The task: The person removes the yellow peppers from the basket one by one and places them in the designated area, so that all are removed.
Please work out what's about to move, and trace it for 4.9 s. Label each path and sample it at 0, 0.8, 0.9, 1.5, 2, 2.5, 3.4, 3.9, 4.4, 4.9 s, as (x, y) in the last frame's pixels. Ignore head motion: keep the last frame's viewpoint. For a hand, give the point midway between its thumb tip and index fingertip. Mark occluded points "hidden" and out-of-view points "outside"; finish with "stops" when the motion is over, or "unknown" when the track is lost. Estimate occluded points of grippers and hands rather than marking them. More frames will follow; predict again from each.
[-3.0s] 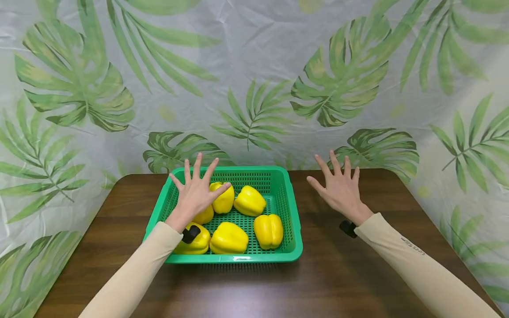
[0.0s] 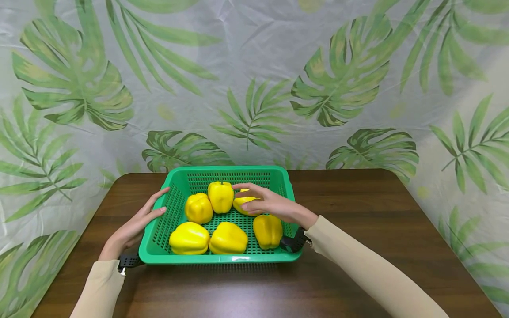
yellow bell pepper: (228, 239) (228, 239) (228, 239) (227, 241) (228, 240) (230, 230) (254, 206) (273, 196) (288, 190) (305, 187)
right hand: (241, 196) (229, 222) (228, 225) (228, 235) (229, 233) (232, 220) (259, 196) (278, 184) (296, 178) (314, 176)

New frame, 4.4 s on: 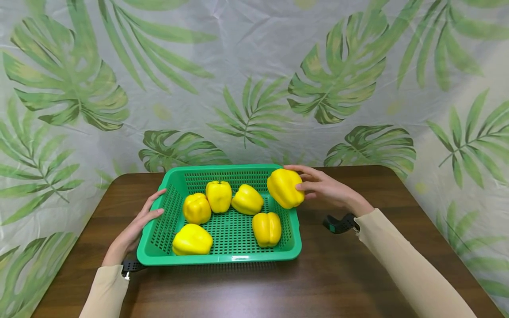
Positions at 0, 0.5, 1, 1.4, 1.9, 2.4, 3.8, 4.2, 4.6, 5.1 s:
yellow bell pepper: (285, 188) (303, 185) (314, 189) (315, 193) stops
right hand: (294, 176) (312, 174) (322, 178) (323, 183) (322, 184) (319, 185) (329, 175) (317, 171) (301, 170) (284, 165)

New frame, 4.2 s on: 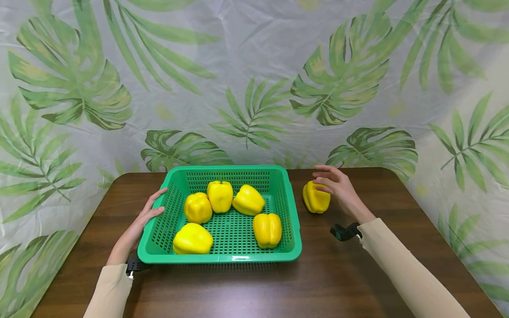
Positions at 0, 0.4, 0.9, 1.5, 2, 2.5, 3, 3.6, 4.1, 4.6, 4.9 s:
yellow bell pepper: (249, 201) (249, 201) (249, 201) (249, 201) (249, 201) (249, 201) (248, 201) (248, 201) (250, 196) (252, 190) (254, 188)
right hand: (318, 172) (303, 171) (285, 166) (262, 169) (250, 179) (248, 188) (249, 193) (250, 192) (253, 186) (257, 180) (259, 178)

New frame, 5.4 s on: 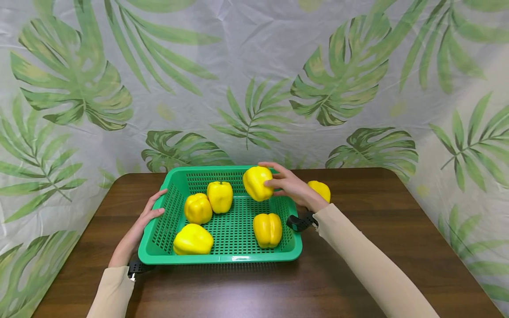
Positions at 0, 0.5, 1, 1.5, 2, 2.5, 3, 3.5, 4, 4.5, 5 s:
yellow bell pepper: (258, 183) (267, 178) (278, 175) (291, 174) (307, 175) (323, 177) (336, 182) (344, 185) (344, 192) (341, 196) (341, 195)
right hand: (265, 172) (274, 167) (286, 165) (301, 164) (316, 165) (332, 167) (345, 171) (353, 175) (352, 182) (348, 187) (348, 185)

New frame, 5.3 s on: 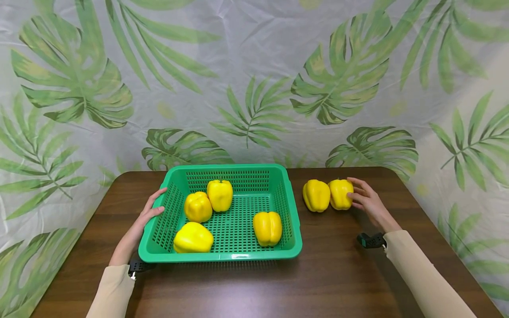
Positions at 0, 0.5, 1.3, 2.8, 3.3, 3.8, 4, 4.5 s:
right hand: (349, 184) (355, 178) (335, 176) (272, 196) (262, 207) (259, 212) (259, 214) (260, 221)

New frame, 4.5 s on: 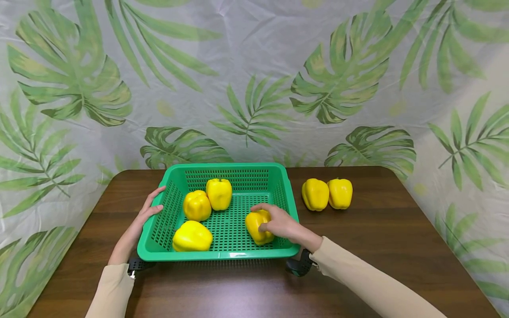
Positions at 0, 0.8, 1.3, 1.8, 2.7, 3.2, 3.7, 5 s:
yellow bell pepper: (260, 227) (253, 230) (251, 227) (252, 222) (266, 210) (281, 204) (297, 199) (334, 188)
right hand: (259, 220) (252, 225) (252, 219) (255, 213) (270, 200) (286, 194) (304, 189) (342, 178)

